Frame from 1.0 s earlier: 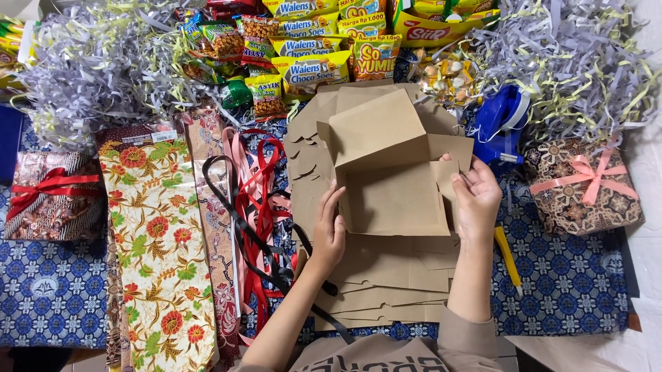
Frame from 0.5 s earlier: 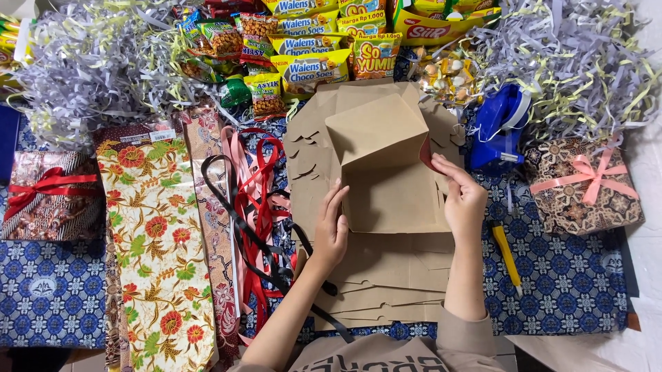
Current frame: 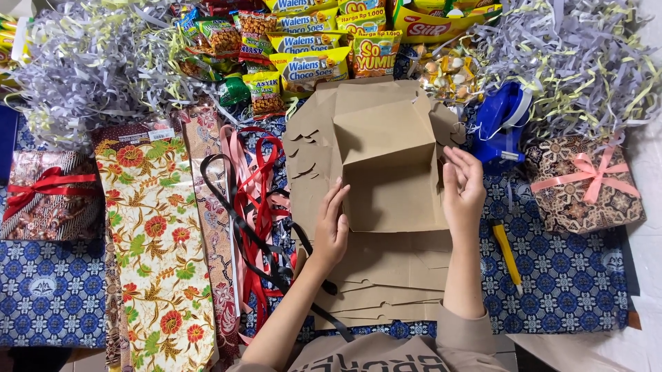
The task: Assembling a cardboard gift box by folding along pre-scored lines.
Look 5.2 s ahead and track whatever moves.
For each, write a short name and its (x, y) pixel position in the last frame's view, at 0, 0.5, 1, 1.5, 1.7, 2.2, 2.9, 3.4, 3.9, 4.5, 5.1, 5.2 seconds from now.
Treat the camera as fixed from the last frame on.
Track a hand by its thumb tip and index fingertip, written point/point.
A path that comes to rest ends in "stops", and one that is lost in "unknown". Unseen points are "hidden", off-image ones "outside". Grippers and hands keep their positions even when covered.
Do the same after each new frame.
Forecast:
brown cardboard gift box: (391, 167) (395, 170) (383, 170) (384, 171) (384, 171) (385, 171) (386, 172) (384, 173) (372, 176) stops
left hand: (343, 216)/(349, 187) (343, 215)/(351, 186) (333, 214)/(332, 182) (337, 213)/(338, 182) (336, 213)/(338, 182) (336, 213)/(338, 182) (338, 212)/(340, 181) (339, 212)/(336, 182) (330, 188)/(323, 164) (334, 188)/(317, 159) (334, 180)/(323, 153) (330, 182)/(323, 156)
right hand: (449, 164)/(455, 149) (452, 173)/(449, 148) (442, 173)/(432, 154) (435, 178)/(431, 166) (434, 181)/(431, 170) (444, 173)/(450, 164) (433, 168)/(434, 165) (425, 172)/(432, 162) (419, 179)/(421, 168) (417, 173)/(433, 149) (410, 181)/(422, 151) (415, 179)/(422, 151)

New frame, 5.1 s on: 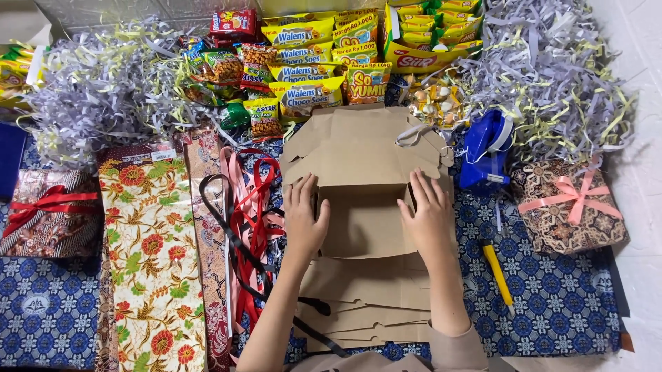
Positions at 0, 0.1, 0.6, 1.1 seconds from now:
left hand: (326, 200)/(316, 175) (323, 203)/(316, 178) (323, 203)/(317, 176) (323, 196)/(301, 172)
right hand: (400, 202)/(411, 174) (405, 200)/(411, 174) (408, 201)/(408, 180) (415, 196)/(430, 174)

